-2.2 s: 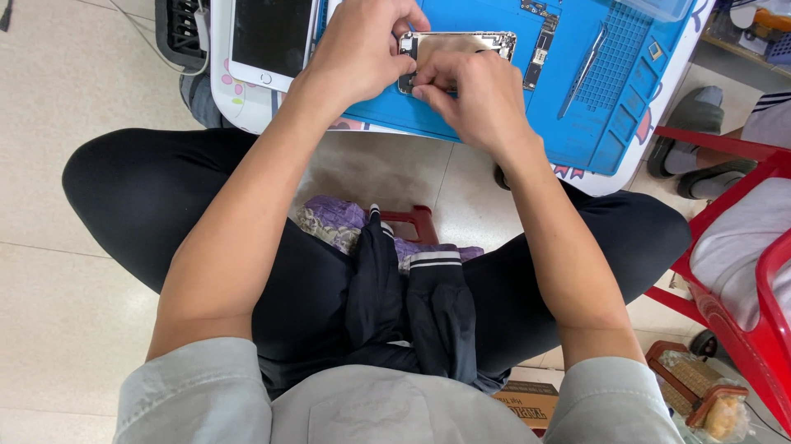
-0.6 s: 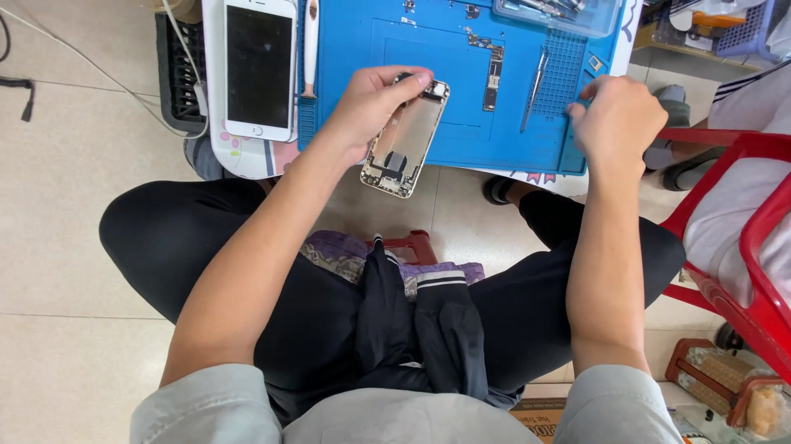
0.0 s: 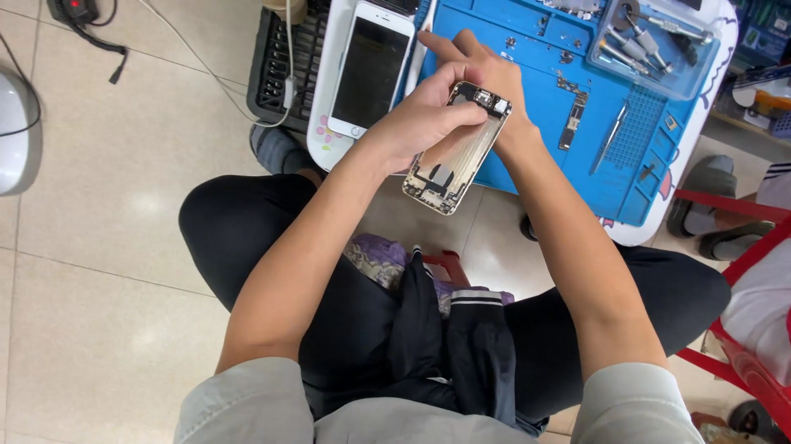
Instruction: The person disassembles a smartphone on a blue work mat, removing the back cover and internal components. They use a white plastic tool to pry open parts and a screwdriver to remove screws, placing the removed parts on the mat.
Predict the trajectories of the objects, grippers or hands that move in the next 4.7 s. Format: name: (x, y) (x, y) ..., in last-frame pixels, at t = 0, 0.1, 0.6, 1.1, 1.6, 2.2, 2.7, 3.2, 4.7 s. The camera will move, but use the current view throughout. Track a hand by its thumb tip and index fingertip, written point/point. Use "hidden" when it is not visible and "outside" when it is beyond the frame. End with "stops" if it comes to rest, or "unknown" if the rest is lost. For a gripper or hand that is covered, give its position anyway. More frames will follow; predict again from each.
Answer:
open gold phone housing: (457, 149) (453, 145) (469, 123) (505, 156) (511, 153) (509, 161) (503, 160) (503, 152) (501, 138)
white toothbrush with peach handle: (424, 33) (423, 32) (490, 42) (585, 153) (592, 143) (592, 153) (601, 138) (596, 158) (688, 133)
left hand: (481, 111)/(485, 86) (471, 110)/(474, 83) (494, 89)/(508, 55) (541, 133)/(554, 107) (542, 129)/(551, 126) (541, 136)/(555, 114) (532, 137)/(545, 115) (532, 128)/(541, 107) (517, 107)/(526, 95)
right hand: (450, 72)/(425, 37) (434, 55)/(425, 40) (488, 81)/(498, 54) (607, 171)/(587, 152) (605, 160)/(595, 150) (596, 161)/(592, 158) (607, 149)/(603, 144) (609, 166)/(595, 160) (686, 139)/(683, 143)

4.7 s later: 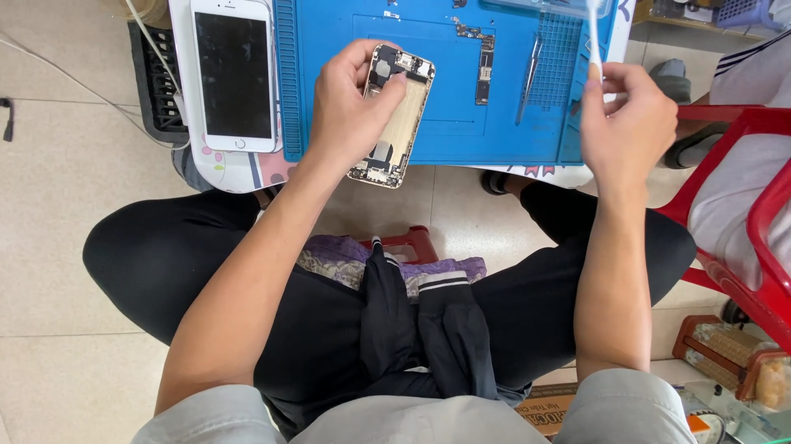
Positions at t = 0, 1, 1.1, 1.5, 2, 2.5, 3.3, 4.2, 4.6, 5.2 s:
open gold phone housing: (392, 117) (400, 127) (402, 130) (394, 129) (388, 126) (375, 104) (394, 87) stops
white toothbrush with peach handle: (596, 62) (604, 90) stops
small black phone part: (575, 107) (575, 107) (575, 107) (573, 98) (580, 103) (458, 128) (443, 109) (440, 106) stops
left hand: (397, 79)/(405, 62) (409, 98)/(415, 64) (412, 99)/(417, 67) (405, 100)/(412, 74) (404, 101)/(399, 54) (397, 90)/(419, 63) (436, 100)/(421, 90) (429, 91)/(437, 85) (404, 120)/(441, 79) (409, 98)/(440, 93)
right hand: (595, 69)/(595, 73) (614, 86)/(626, 72) (600, 98)/(593, 85) (573, 100)/(581, 91) (585, 92)/(590, 94) (464, 127)/(455, 126) (453, 113)/(440, 114) stops

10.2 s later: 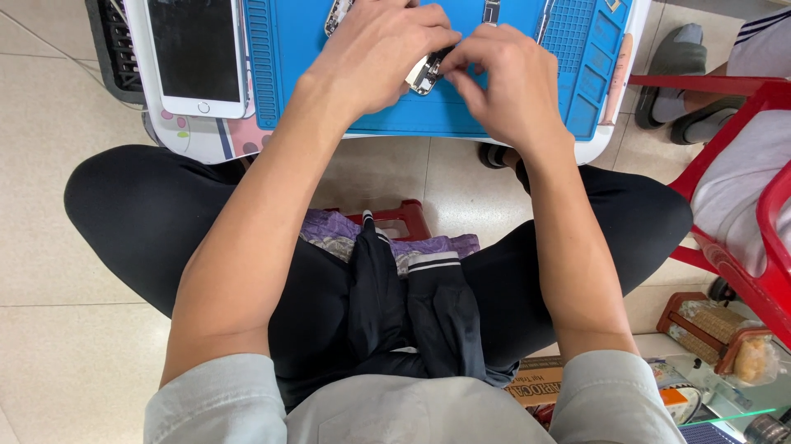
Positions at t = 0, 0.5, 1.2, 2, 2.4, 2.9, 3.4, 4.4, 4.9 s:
left hand: (399, 59)/(441, 55) (400, 57)/(434, 54) (396, 51)/(426, 57) stops
right hand: (457, 72)/(446, 72) (453, 74)/(440, 79) (446, 73)/(435, 74) (442, 73)/(436, 73) (445, 74)/(439, 74) (441, 74)/(434, 80) (449, 70)/(438, 75) (446, 72)/(436, 76) (443, 73)/(436, 74)

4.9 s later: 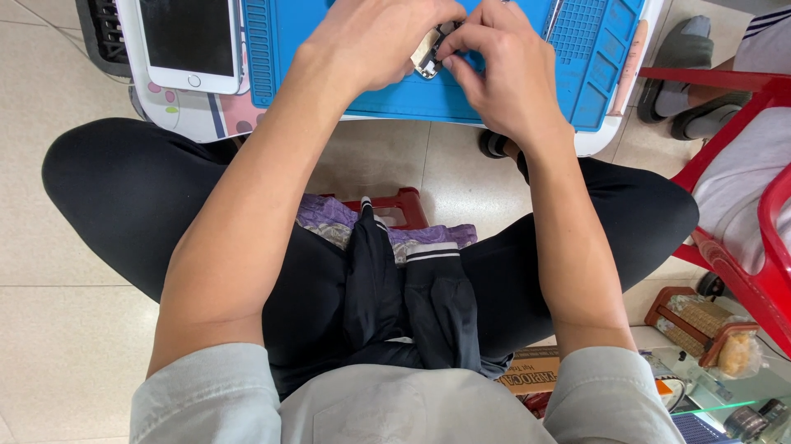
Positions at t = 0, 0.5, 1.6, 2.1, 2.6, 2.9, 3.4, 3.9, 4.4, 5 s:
open gold phone housing: (397, 21) (397, 21) (395, 24) (379, 39) (375, 56) (372, 58) (375, 59) (373, 63) (372, 71) (373, 73)
small black phone part: (438, 58) (438, 58) (432, 67) (461, 55) (457, 70) (461, 81) (460, 75) (459, 76) (430, 53) (427, 46)
left hand: (398, 46)/(434, 36) (398, 47)/(432, 38) (396, 49)/(425, 39) (405, 65)/(414, 16) (413, 83)/(415, 8) (407, 89)/(411, 24) (408, 89)/(416, 35) (412, 87)/(410, 34) stops
right hand: (452, 56)/(445, 56) (453, 56)/(445, 58) (447, 66)/(437, 64) (471, 57)/(467, 58) (470, 75)/(465, 80) (470, 85)/(470, 93) (468, 79)/(464, 81) (465, 80)/(464, 92) (437, 58)/(436, 60) (435, 48)/(436, 59)

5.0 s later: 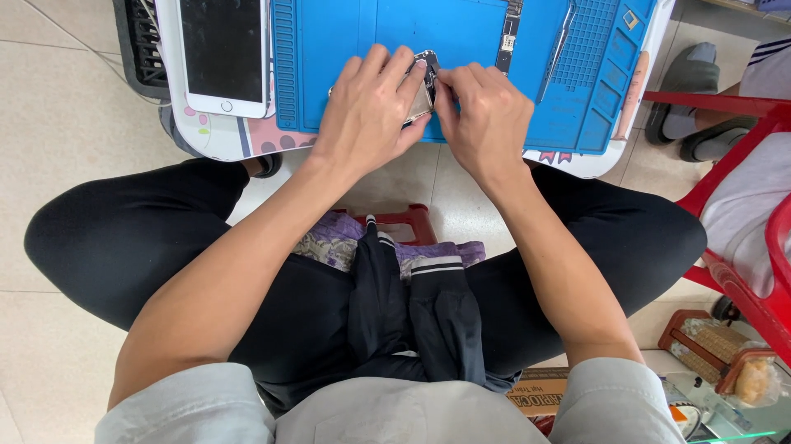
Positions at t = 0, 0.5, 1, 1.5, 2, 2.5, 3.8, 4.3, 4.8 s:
open gold phone housing: (386, 97) (385, 98) (386, 92) (382, 83) stops
small black phone part: (436, 74) (432, 66) (433, 62) (434, 58) (434, 55) (424, 55) (424, 62) stops
left hand: (426, 114)/(417, 61) (427, 113)/(418, 62) (423, 115)/(414, 64) (417, 113)/(418, 61) (416, 112)/(415, 62) (414, 114)/(410, 71) (416, 114)/(405, 48) (414, 113)/(401, 64) (413, 113)/(401, 63)
right hand: (443, 76)/(444, 86) (439, 69)/(440, 73) (446, 63)/(442, 68) (446, 54)/(446, 59) (445, 52)/(443, 55) (438, 53)/(436, 57) (443, 61)/(439, 64) stops

